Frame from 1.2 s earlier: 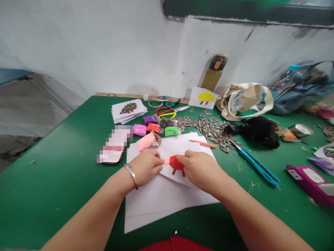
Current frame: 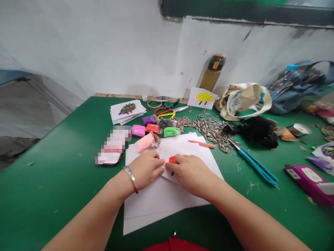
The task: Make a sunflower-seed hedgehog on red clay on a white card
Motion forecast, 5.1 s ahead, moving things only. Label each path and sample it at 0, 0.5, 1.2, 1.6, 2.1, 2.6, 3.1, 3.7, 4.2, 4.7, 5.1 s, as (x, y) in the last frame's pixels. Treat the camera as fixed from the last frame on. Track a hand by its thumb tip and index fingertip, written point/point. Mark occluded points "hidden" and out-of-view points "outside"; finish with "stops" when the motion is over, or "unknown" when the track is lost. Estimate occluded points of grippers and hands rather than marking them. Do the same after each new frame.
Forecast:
sunflower seed: hidden (195, 171) (195, 171) (195, 171) (191, 169) (187, 147) (166, 158) stops
left hand: (163, 167)/(164, 169) (165, 163)/(166, 155) (168, 168)/(166, 151) (168, 163)/(162, 150) (165, 164)/(163, 154) (162, 165)/(161, 158) (163, 165)/(160, 159) (163, 164)/(161, 158) (163, 164)/(160, 159) stops
right hand: (176, 170)/(169, 169) (200, 144)/(193, 142) (201, 142)/(197, 143) (201, 146)/(201, 152) (196, 168)/(196, 172) (190, 149)/(187, 151) (171, 155)/(169, 161) (173, 157)/(174, 161) stops

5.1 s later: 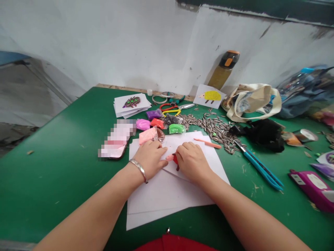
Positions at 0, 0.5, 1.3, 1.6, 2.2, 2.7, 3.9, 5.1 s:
left hand: (168, 161)/(164, 157) (169, 161)/(165, 156) (168, 161)/(164, 156) (168, 161)/(165, 155) (168, 161)/(166, 155) (168, 161)/(165, 156) (166, 164)/(169, 158) (173, 179)/(173, 156)
right hand: (179, 153)/(180, 158) (179, 153)/(180, 158) (179, 152)/(180, 157) (175, 154)/(178, 160) (174, 156)/(176, 160) (174, 159)/(174, 162) (184, 148)/(180, 152) (185, 150)/(182, 153)

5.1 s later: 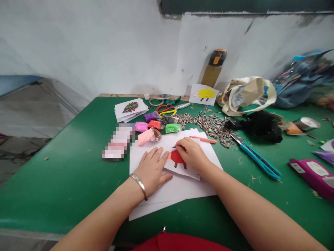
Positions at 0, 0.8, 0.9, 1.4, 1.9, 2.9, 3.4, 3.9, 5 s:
left hand: (169, 173)/(169, 153) (173, 173)/(170, 153) (173, 172)/(170, 153) (174, 171)/(171, 152) (172, 171)/(170, 154) (172, 170)/(171, 150) (172, 170)/(170, 154) (173, 170)/(172, 153) (166, 156)/(167, 154)

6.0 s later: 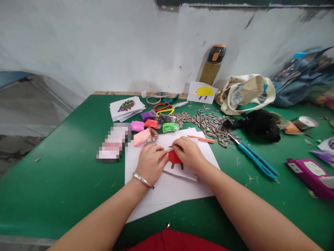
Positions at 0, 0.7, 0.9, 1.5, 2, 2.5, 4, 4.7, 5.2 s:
sunflower seed: (170, 146) (171, 147) (171, 147) (174, 140) (174, 140) (175, 140) (174, 140) (174, 140) (182, 132)
right hand: (175, 145)/(173, 149) (176, 146)/(173, 149) (176, 146)/(173, 149) (179, 141)/(177, 143) (181, 140)/(178, 143) (180, 141)/(178, 143) (181, 141)/(178, 144) (180, 140)/(177, 144) (186, 134)/(184, 135)

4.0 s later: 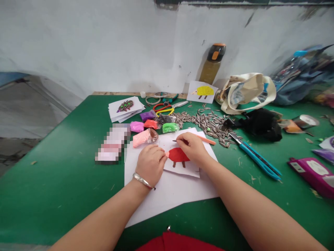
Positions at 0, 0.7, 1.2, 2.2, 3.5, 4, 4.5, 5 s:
sunflower seed: (174, 141) (174, 141) (182, 132) (174, 138) stops
left hand: (167, 155)/(167, 158) (168, 153)/(171, 154) (170, 156)/(171, 153) (168, 153)/(170, 154) (164, 151)/(167, 152) (162, 151)/(164, 154) (166, 154)/(166, 157) (162, 152)/(164, 154)
right hand: (181, 141)/(178, 144) (180, 141)/(177, 144) (186, 134)/(184, 135) (178, 139)/(177, 140) stops

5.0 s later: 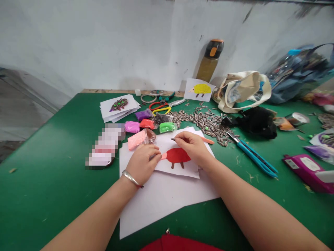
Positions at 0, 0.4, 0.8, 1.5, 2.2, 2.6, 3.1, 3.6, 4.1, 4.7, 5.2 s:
left hand: (160, 154)/(162, 156) (164, 156)/(164, 160) (161, 153)/(163, 157) (162, 152)/(163, 156) (163, 152)/(161, 153) (165, 153)/(162, 153) (160, 154)/(164, 155) (164, 161)/(168, 155) (167, 167)/(168, 156) (165, 172)/(167, 157) (162, 172)/(166, 159)

